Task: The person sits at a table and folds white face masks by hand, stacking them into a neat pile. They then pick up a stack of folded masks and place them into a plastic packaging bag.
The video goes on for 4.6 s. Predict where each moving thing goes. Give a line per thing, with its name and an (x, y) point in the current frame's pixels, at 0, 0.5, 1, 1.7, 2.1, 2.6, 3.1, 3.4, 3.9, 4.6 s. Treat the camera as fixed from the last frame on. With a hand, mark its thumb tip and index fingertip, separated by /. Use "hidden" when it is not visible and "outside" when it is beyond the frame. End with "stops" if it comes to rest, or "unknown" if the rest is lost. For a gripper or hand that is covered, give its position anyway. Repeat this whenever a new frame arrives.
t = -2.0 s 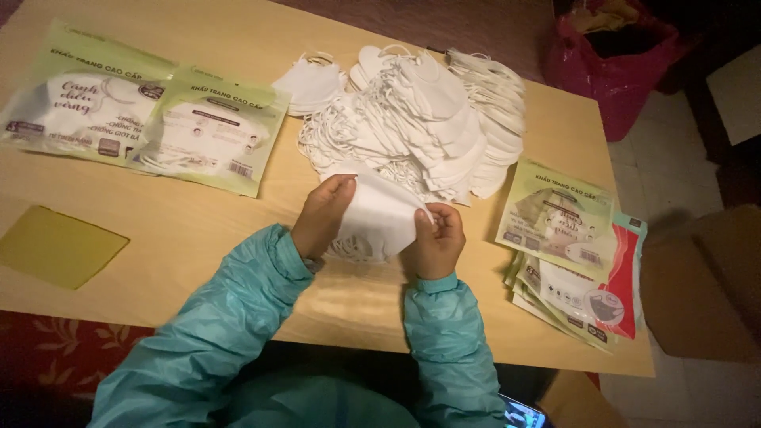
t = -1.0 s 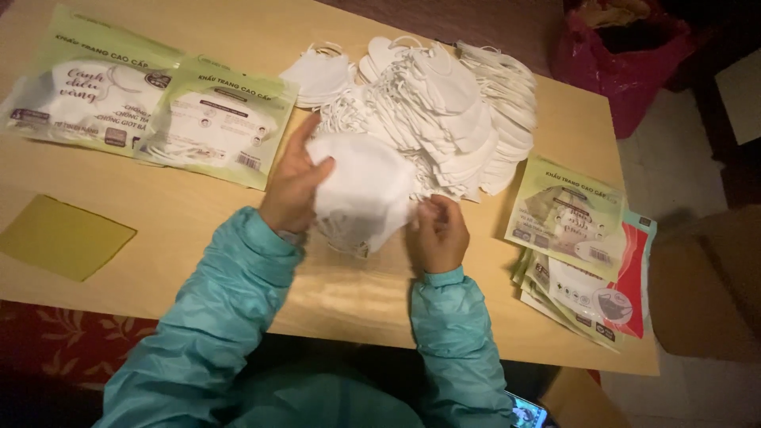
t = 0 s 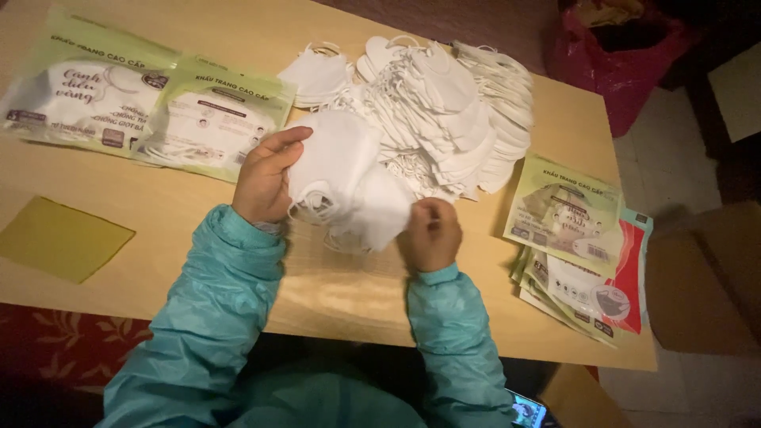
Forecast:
stack of white face masks: (333, 160) (367, 198) (360, 204) (341, 175) (332, 161) (356, 191) (331, 156) (332, 159) (338, 169) (329, 159)
single white face mask: hidden hidden hidden (383, 213) (399, 197) (366, 198) hidden hidden hidden hidden
single white face mask: hidden hidden hidden hidden hidden hidden (380, 207) (423, 188) hidden hidden
single white face mask: hidden hidden hidden hidden hidden hidden hidden hidden (377, 216) (414, 182)
left hand: (297, 146)/(304, 131) (339, 160)/(350, 158) (335, 160)/(344, 170) (314, 153)/(296, 109) (307, 152)/(313, 147) (347, 171)/(341, 155) (298, 140)/(294, 134) (308, 145)/(310, 135) (307, 142)/(301, 138) (309, 149)/(319, 139)
right hand: (416, 206)/(419, 203) (424, 202)/(429, 200) (413, 198)/(414, 197) (389, 214)/(409, 199) (440, 199)/(440, 199) (401, 194)/(402, 190) (382, 210)/(397, 198) (451, 199)/(454, 195) (392, 202)/(407, 195) (463, 191)/(461, 186)

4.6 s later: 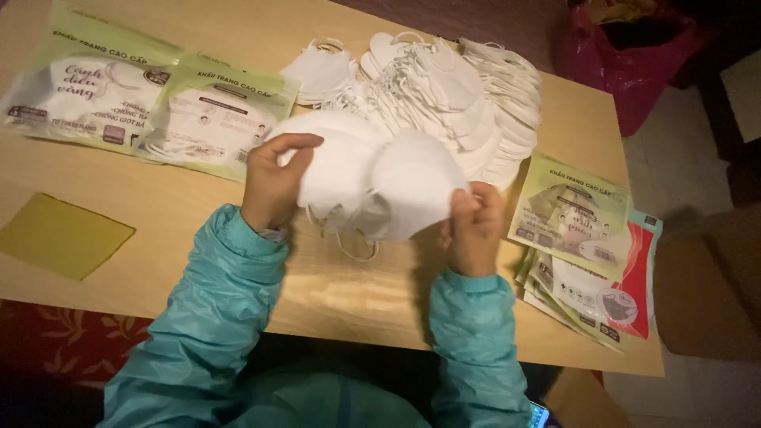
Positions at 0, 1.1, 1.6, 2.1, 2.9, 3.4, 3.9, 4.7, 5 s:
stack of white face masks: (331, 160) (335, 165) (371, 207) (373, 203) (338, 158) (317, 173) (349, 196) (347, 196) (328, 174)
single white face mask: hidden hidden hidden hidden (375, 210) (384, 191) (359, 196) hidden hidden
left hand: (311, 150)/(320, 140) (312, 136)/(308, 140) (365, 177)/(359, 176) (360, 180)/(354, 181) (306, 146)/(307, 140) (284, 151)/(278, 122) (325, 175)/(322, 167) (331, 183)/(331, 164) (297, 156)/(296, 143)
right hand: (466, 193)/(464, 189) (479, 206)/(482, 201) (422, 175)/(426, 170) (432, 125)/(436, 115) (386, 214)/(403, 201) (424, 189)/(430, 183) (391, 192)/(400, 183) (401, 192)/(404, 186) (383, 202)/(400, 185)

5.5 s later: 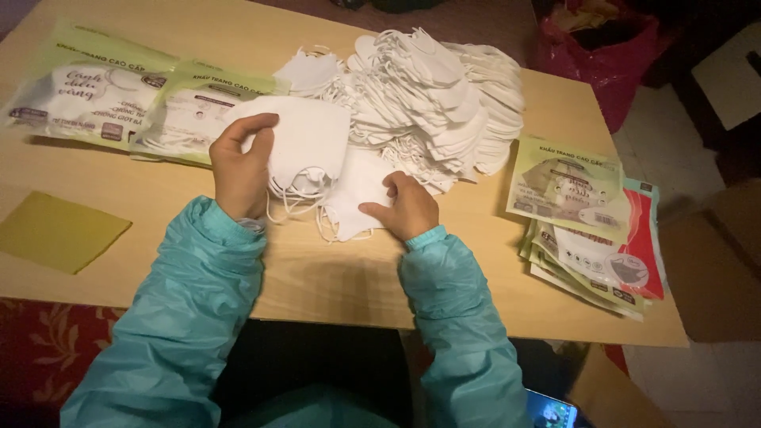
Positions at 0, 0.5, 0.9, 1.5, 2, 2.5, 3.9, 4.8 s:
stack of white face masks: (303, 143) (313, 158) (305, 145) (291, 136) (284, 130) (325, 171) (294, 142) (333, 183)
single white face mask: hidden hidden hidden hidden hidden hidden (360, 174) (368, 160)
left hand: (267, 133)/(272, 117) (294, 138)/(305, 132) (275, 127)/(271, 115) (262, 133)/(268, 114) (253, 130)/(261, 110) (308, 151)/(302, 142) (265, 133)/(271, 121) (318, 153)/(317, 155)
right hand: (362, 209)/(387, 187) (394, 175)/(395, 172) (373, 181)/(384, 161) (383, 179)/(388, 171) (390, 170)/(394, 164) (383, 162)/(394, 147) (383, 180)/(386, 170) (412, 158)/(412, 153)

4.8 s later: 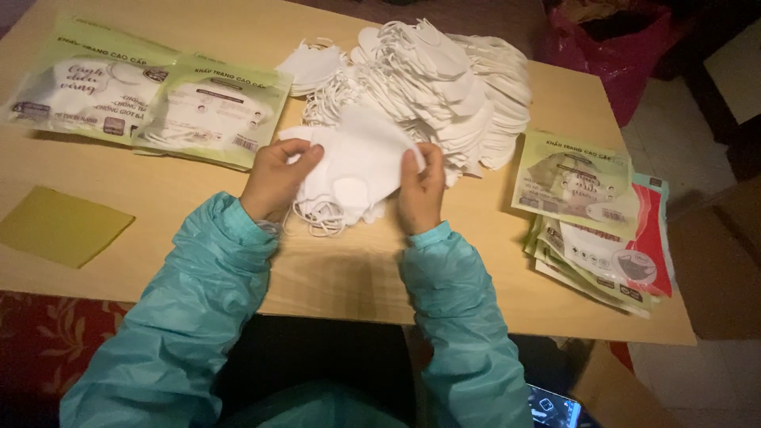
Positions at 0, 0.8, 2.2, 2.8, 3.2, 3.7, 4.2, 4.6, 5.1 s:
stack of white face masks: (335, 178) (302, 140) (302, 137) (331, 161) (356, 184) (322, 131) (311, 131) (304, 124) (303, 126)
single white face mask: hidden hidden (362, 187) (407, 162) hidden hidden hidden hidden hidden
single white face mask: hidden hidden hidden hidden hidden (360, 187) (360, 187) (360, 187) (395, 151)
left hand: (320, 148)/(320, 150) (271, 114)/(270, 122) (283, 118)/(275, 120) (329, 134)/(313, 135) (364, 163)/(353, 158) (299, 118)/(293, 117) (287, 121)/(258, 88) (275, 126)/(289, 104) (277, 126)/(284, 109)
right hand: (416, 153)/(416, 148) (372, 181)/(385, 165) (362, 185)/(377, 152) (426, 161)/(436, 152) (380, 169)/(394, 154) (373, 182)/(401, 156) (383, 176)/(389, 172) (389, 172)/(396, 168) (450, 150)/(447, 151)

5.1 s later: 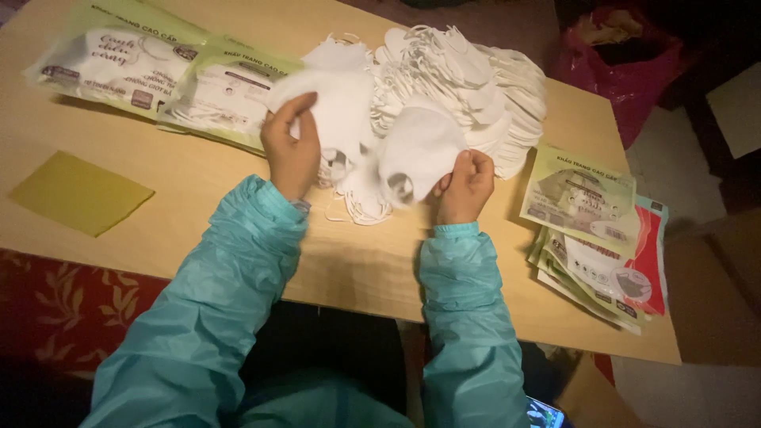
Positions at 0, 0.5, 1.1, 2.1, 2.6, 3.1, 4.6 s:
stack of white face masks: (331, 115) (361, 153) (367, 162) (357, 148) (331, 121) (313, 107) (359, 157)
single white face mask: (419, 149) (384, 155) hidden hidden hidden hidden hidden
single white face mask: hidden hidden hidden hidden (376, 172) (421, 127) hidden
left hand: (305, 112)/(315, 97) (341, 118)/(355, 131) (364, 137)/(357, 134) (340, 118)/(347, 116) (302, 107)/(306, 85) (285, 109)/(302, 97) (341, 118)/(341, 112)
right hand: (469, 153)/(465, 154) (434, 152)/(436, 155) (417, 152)/(413, 150) (427, 155)/(429, 150) (392, 174)/(406, 158) (443, 148)/(446, 147) (401, 153)/(402, 148)

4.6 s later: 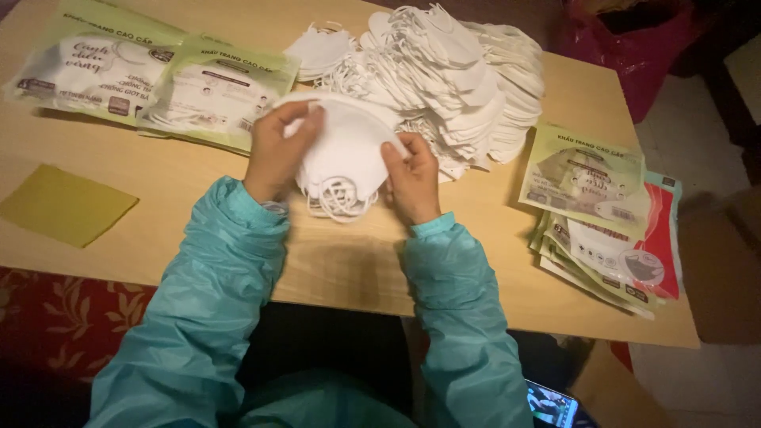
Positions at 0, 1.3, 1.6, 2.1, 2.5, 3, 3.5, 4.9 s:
stack of white face masks: (345, 152) (368, 162) (376, 166) (334, 124) (326, 124) (356, 154) (332, 125) (313, 118)
single white face mask: hidden hidden hidden (377, 175) (387, 144) (361, 151) hidden hidden
left hand: (322, 113)/(322, 106) (338, 113)/(359, 127) (358, 140)/(361, 131) (296, 101)/(293, 97) (284, 107)/(282, 75) (350, 128)/(347, 121) (298, 113)/(313, 97) (290, 105)/(298, 91)
right hand: (389, 145)/(390, 139) (413, 140)/(418, 138) (412, 142)/(417, 139) (380, 174)/(402, 151) (423, 144)/(427, 150) (388, 155)/(400, 146) (388, 172)/(401, 165) (442, 139)/(446, 137)

